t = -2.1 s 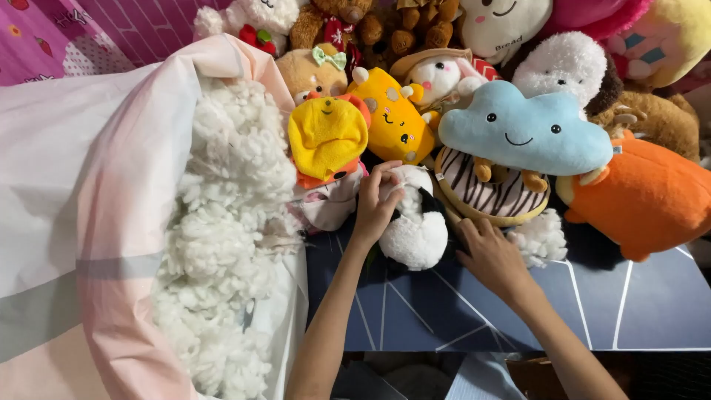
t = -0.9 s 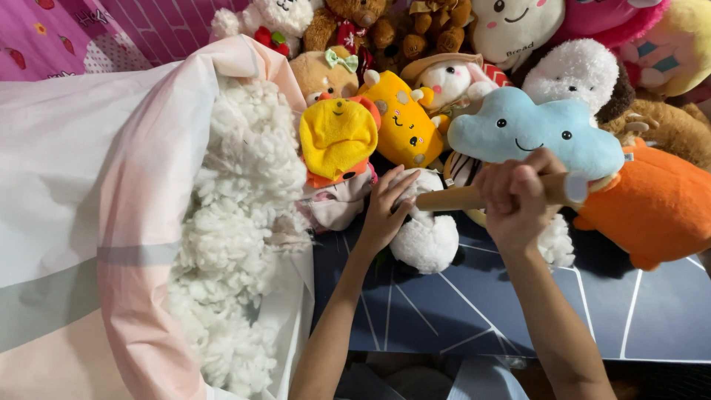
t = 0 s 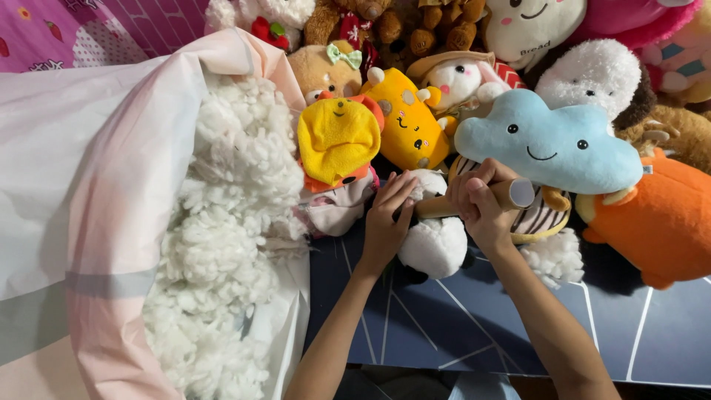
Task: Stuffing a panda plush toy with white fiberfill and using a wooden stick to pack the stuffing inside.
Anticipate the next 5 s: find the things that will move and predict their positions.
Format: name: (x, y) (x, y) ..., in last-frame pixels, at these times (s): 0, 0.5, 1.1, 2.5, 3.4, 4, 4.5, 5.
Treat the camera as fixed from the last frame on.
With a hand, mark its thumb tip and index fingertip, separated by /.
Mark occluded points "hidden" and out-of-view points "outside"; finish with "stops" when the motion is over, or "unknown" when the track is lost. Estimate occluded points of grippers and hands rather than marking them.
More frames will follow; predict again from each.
wooden stick: (469, 201) (458, 202) (466, 203) (506, 199) (441, 210) (487, 204) (473, 203) (460, 193)
left hand: (414, 198)/(418, 175) (408, 208)/(402, 204) (405, 198)/(400, 201) (399, 196)/(402, 196) (402, 190)/(409, 190) stops
right hand: (469, 175)/(471, 202) (445, 182)/(457, 210) (459, 183)/(464, 209) (537, 180)/(531, 203) (430, 199)/(436, 221) (507, 190)/(502, 211) (486, 187)/(482, 207) (460, 167)/(463, 192)

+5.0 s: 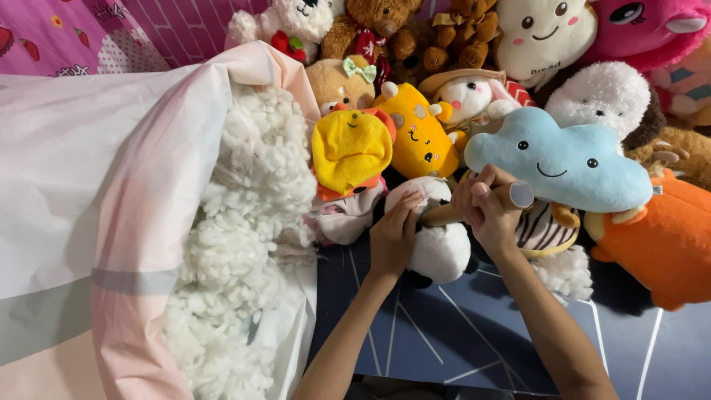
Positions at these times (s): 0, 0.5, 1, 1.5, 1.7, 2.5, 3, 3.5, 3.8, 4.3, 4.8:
black and white panda plush: (432, 231) (434, 231) (435, 231) (435, 232) (435, 231) (435, 233) (433, 233) (425, 242) stops
wooden stick: (473, 207) (493, 199) (557, 209) (508, 199) (545, 204) (534, 254) (569, 279) (490, 282) (505, 298) stops
left hand: (416, 207)/(424, 198) (418, 207)/(426, 199) (418, 207)/(424, 198) (417, 207)/(425, 198) (418, 207)/(425, 198) (414, 206)/(422, 199) (416, 212)/(422, 199) (410, 203)/(418, 197) (416, 205)/(423, 197) (427, 213)/(420, 182) (423, 222)/(424, 187)
right hand: (475, 181)/(476, 205) (476, 174)/(479, 202) (531, 191)/(526, 217) (466, 186)/(471, 211) (522, 191)/(512, 217) (475, 188)/(478, 214) (590, 237)/(556, 226) (474, 274)/(468, 254) (457, 305)/(459, 257) (454, 240)/(454, 207) (429, 226)/(435, 193)

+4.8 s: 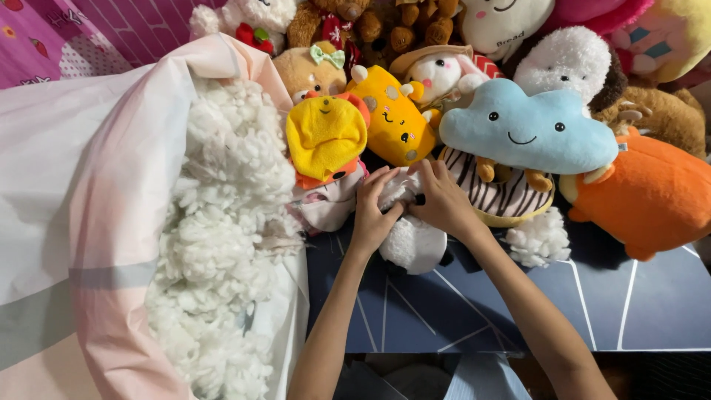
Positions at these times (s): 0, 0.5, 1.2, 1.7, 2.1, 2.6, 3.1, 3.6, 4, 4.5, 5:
small clump of white fiberfill: (539, 239) (539, 239) (539, 239) (539, 239) (539, 239) (527, 236) (530, 215) (448, 193) (425, 195) (415, 186) (411, 186)
left hand: (402, 202)/(400, 167) (401, 205)/(396, 168) (395, 201)/(406, 176) (409, 196)/(410, 178) (401, 188)/(407, 180) (402, 188)/(408, 180) (401, 187)/(407, 182) (400, 186)/(406, 184) (400, 186)/(406, 182) (398, 186)/(403, 185) (394, 186)/(400, 185)
right hand: (410, 205)/(411, 173) (405, 199)/(411, 178) (414, 192)/(421, 187) (429, 188)/(429, 180) (516, 196)/(515, 186) (520, 246)/(540, 227) (528, 216)/(538, 222) (458, 201)/(454, 184) (432, 206)/(439, 197) (418, 206)/(419, 172) (429, 205)/(411, 163)

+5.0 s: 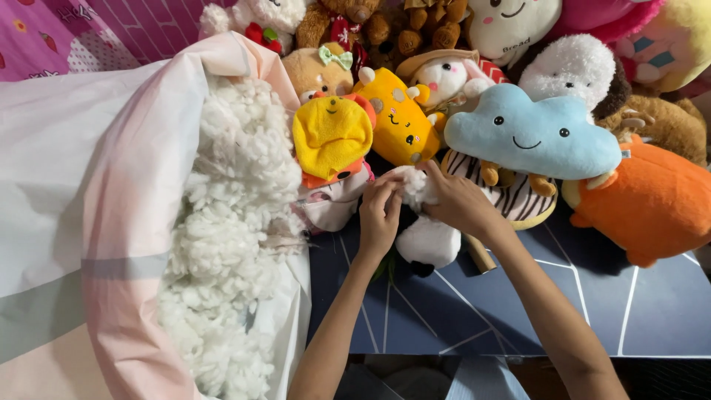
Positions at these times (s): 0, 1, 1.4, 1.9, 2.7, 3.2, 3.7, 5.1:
small clump of white fiberfill: (417, 188) (416, 195) (412, 197) (438, 200) (412, 197) (419, 198) (415, 201) (422, 201)
right hand: (433, 208)/(416, 166) (435, 205)/(423, 182) (417, 190)/(423, 185) (455, 209)/(450, 184) (427, 203)/(400, 156) (414, 220)/(412, 162) (410, 209)/(417, 194) (506, 252)/(501, 244)

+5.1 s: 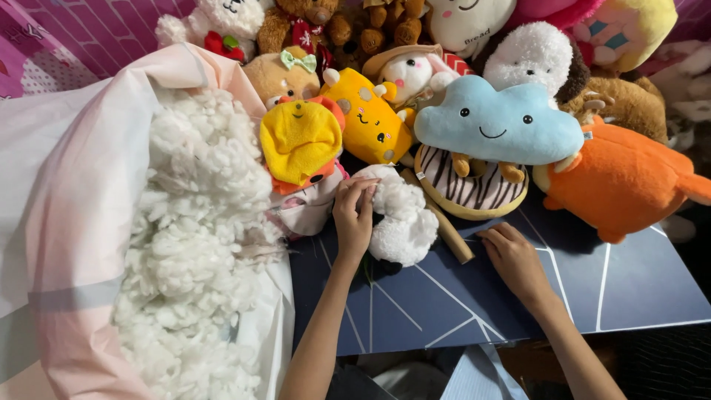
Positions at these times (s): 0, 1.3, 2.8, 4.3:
wooden stick: (439, 218) (439, 218) (550, 179) (460, 184)
small clump of white fiberfill: (400, 200) (400, 200) (400, 200) (386, 195)
left hand: (371, 183)/(381, 179) (368, 183)/(377, 181) (367, 188)/(375, 183) (362, 196)/(377, 180)
right hand: (483, 241)/(478, 234) (439, 175)/(402, 174) (582, 142)/(571, 178) (470, 162)/(469, 191)

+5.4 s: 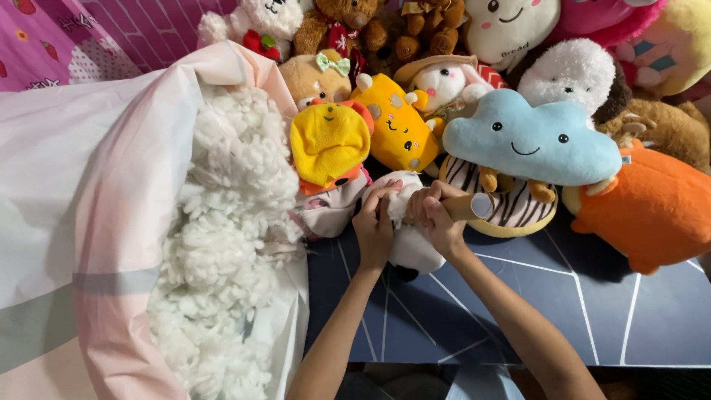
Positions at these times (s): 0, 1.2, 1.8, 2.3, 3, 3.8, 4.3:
wooden stick: (448, 208) (431, 204) (479, 214) (473, 203) (440, 202) (487, 198) (464, 183)
left hand: (384, 191)/(400, 188) (382, 186)/(394, 186) (399, 197)/(381, 168) (378, 212)/(374, 196) (386, 225)/(377, 222) (391, 221)/(385, 217) (388, 217)/(385, 214)
right hand: (423, 195)/(430, 220) (407, 189)/(414, 215) (483, 196)/(475, 218) (469, 184)/(464, 208) (421, 185)/(431, 211) (492, 174)/(486, 201) (454, 161)/(454, 187)

